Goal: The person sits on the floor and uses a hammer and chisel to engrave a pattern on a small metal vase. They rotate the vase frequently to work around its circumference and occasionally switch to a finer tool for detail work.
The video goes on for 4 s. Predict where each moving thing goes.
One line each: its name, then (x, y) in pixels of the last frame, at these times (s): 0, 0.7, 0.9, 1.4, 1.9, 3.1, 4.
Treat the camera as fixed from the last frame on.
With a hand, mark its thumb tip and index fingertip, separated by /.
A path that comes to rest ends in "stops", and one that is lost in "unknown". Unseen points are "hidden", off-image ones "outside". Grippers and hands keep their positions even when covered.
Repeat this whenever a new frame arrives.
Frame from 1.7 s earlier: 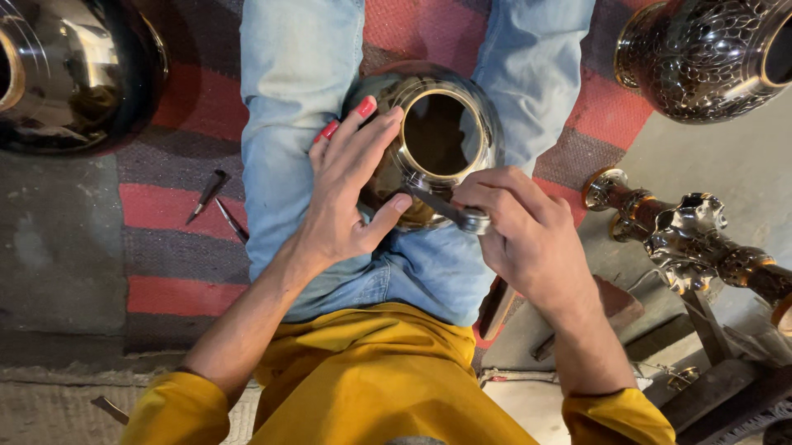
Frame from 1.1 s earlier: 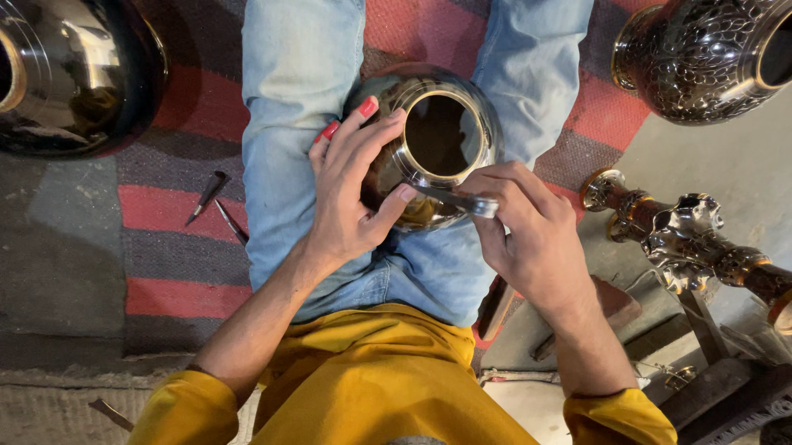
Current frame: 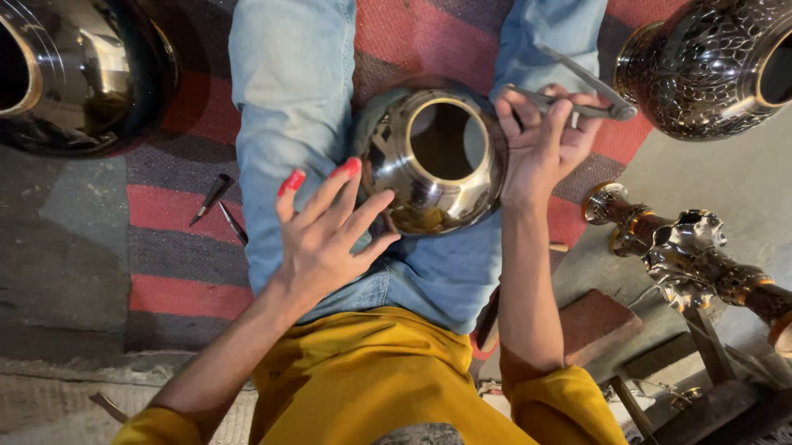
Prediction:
small glossy dark metal vase: (429, 158) (421, 155) (421, 155) (421, 156) (431, 155) (423, 164) (415, 180)
steel divider compass: (582, 96) (534, 208) (534, 210) (530, 213) (454, 208) (560, 191) (542, 111)
left hand: (393, 232)/(388, 190) (429, 242)/(388, 135) (429, 242)/(388, 136) (426, 241)/(390, 135) (414, 205)/(401, 125) (370, 213)/(376, 106) (362, 225)/(355, 152)
right hand: (572, 80)/(586, 73) (512, 216)/(530, 206) (513, 219)/(528, 206) (505, 216)/(520, 207) (479, 211)/(464, 195) (551, 185)/(559, 181) (535, 107)/(546, 98)

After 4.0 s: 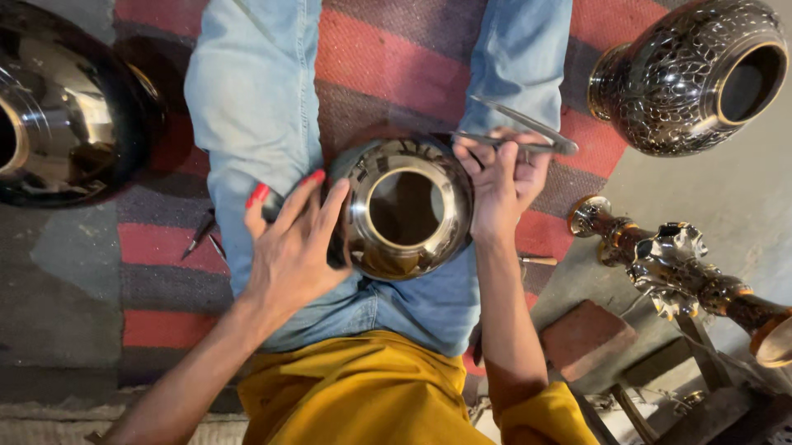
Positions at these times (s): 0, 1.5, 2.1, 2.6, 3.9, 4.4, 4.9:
steel divider compass: (520, 133) (514, 128) (533, 222) (494, 275) (411, 306) (423, 289) (470, 270)
left hand: (352, 249)/(341, 180) (375, 297)/(363, 218) (376, 292)/(362, 205) (374, 286)/(347, 186) (384, 265)/(361, 183) (393, 254)/(366, 182) (369, 275)/(360, 182)
right hand: (513, 130)/(522, 121) (511, 146)/(510, 146) (527, 238)/(528, 229) (479, 276)/(499, 270) (446, 302)/(418, 286) (458, 288)/(428, 273) (457, 273)/(470, 261)

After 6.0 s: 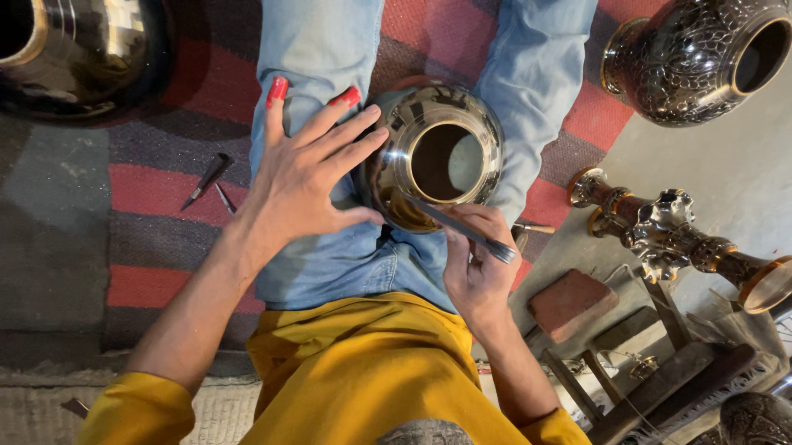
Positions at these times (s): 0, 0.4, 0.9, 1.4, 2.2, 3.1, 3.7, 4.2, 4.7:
small glossy dark metal vase: (433, 156) (434, 153) (435, 152) (432, 153) (438, 152) (430, 132) (431, 132) stops
steel divider compass: (463, 229) (429, 192) (435, 187) (431, 195) (529, 187) (486, 229) (477, 228) (437, 233) (418, 218)
left hand: (377, 221)/(385, 134) (373, 211)/(382, 134) (398, 179)/(387, 134) (399, 170)/(384, 132) (452, 91)/(445, 55) (383, 211)/(369, 129) (387, 212)/(375, 129) (387, 189)/(379, 130) (397, 182)/(384, 132)
right hand: (450, 223)/(452, 215) (431, 208)/(436, 202) (433, 208)/(442, 199) (431, 215)/(439, 206) (525, 165)/(544, 154) (466, 224)/(487, 220) (461, 218)/(478, 214) (438, 225)/(443, 219) (442, 241)/(433, 210)

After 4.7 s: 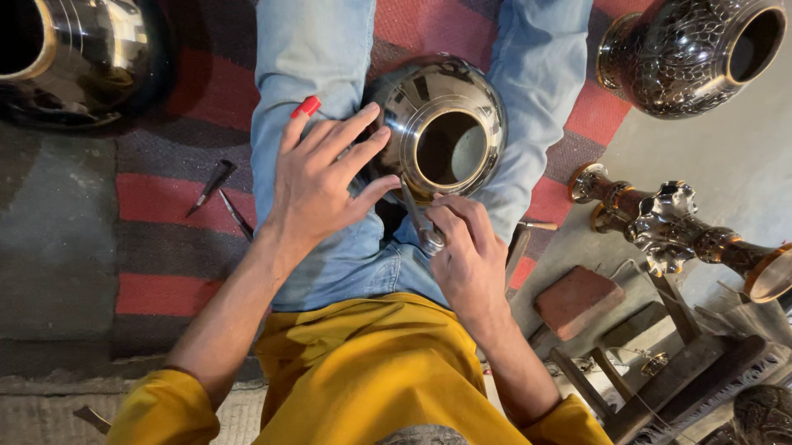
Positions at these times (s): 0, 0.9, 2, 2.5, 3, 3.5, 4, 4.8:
small glossy dark metal vase: (434, 130) (435, 131) (434, 130) (433, 134) (433, 134) (433, 134) (433, 134) (418, 144)
steel divider compass: (420, 218) (470, 203) (456, 209) (433, 276) (429, 367) (430, 393) (500, 236) (555, 102)
left hand: (398, 182)/(383, 134) (367, 157)/(382, 131) (383, 164)/(389, 114) (410, 292)/(417, 292) (413, 366)/(396, 358) (409, 384)/(393, 368) (451, 246)/(442, 228) (390, 194)/(439, 68)
right hand: (445, 240)/(435, 209) (445, 202)/(455, 197) (431, 182)/(439, 175) (428, 286)/(432, 273) (435, 368)/(409, 351) (430, 382)/(413, 368) (473, 240)/(476, 228) (554, 61)/(585, 54)

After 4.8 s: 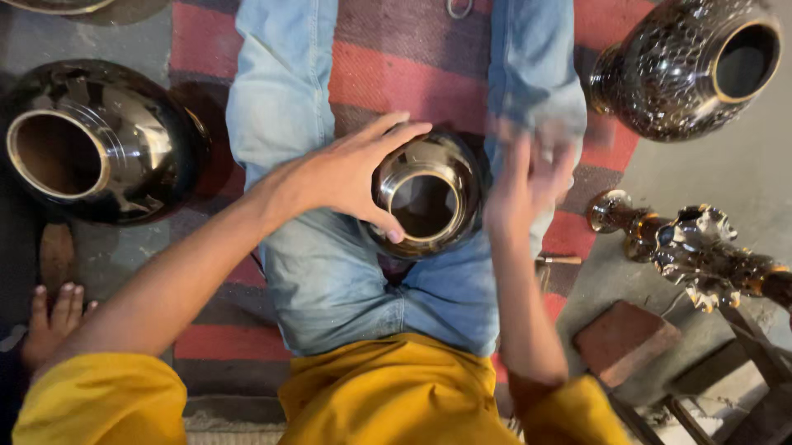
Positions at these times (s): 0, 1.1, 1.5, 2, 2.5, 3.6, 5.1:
small glossy dark metal vase: (421, 192) (421, 215) (422, 215) (423, 215) (423, 216) (429, 212) (417, 200)
steel divider compass: (538, 142) (514, 245) (509, 261) (512, 259) (497, 260) (442, 270) (515, 263)
left hand: (395, 241)/(429, 123) (414, 293)/(388, 196) (415, 295)/(380, 195) (417, 296)/(385, 196) (413, 286)/(387, 196) (410, 256)/(398, 193) (400, 284)/(384, 176)
right hand: (527, 106)/(561, 94) (493, 252)/(514, 236) (490, 269)/(512, 253) (488, 265)/(513, 249) (478, 262)/(488, 253) (470, 281)/(456, 257) (492, 259)/(518, 254)

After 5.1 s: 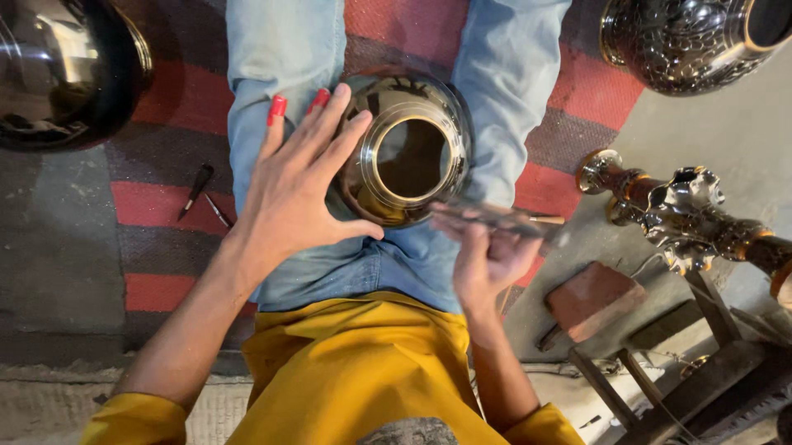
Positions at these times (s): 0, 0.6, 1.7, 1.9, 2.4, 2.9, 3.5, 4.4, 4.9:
small glossy dark metal vase: (401, 147) (402, 148) (406, 147) (405, 146) (412, 141) (424, 124) (400, 172) (398, 167) (401, 164)
steel divider compass: (501, 220) (483, 233) (423, 240) (427, 239) (548, 182) outside (527, 162) (513, 202) (476, 238)
left hand: (378, 238)/(366, 114) (380, 233)/(366, 112) (388, 200)/(376, 108) (391, 201)/(380, 107) (351, 209)/(403, 68) (402, 159)/(400, 55) (378, 246)/(367, 158) (383, 251)/(367, 151) (414, 238)/(375, 132)
right hand: (478, 215)/(505, 211) (462, 226)/(489, 225) (436, 237)/(436, 227) (438, 241)/(441, 234) (520, 167)/(554, 167) outside (506, 149)/(526, 139) (491, 207)/(511, 193) (473, 231)/(482, 225)

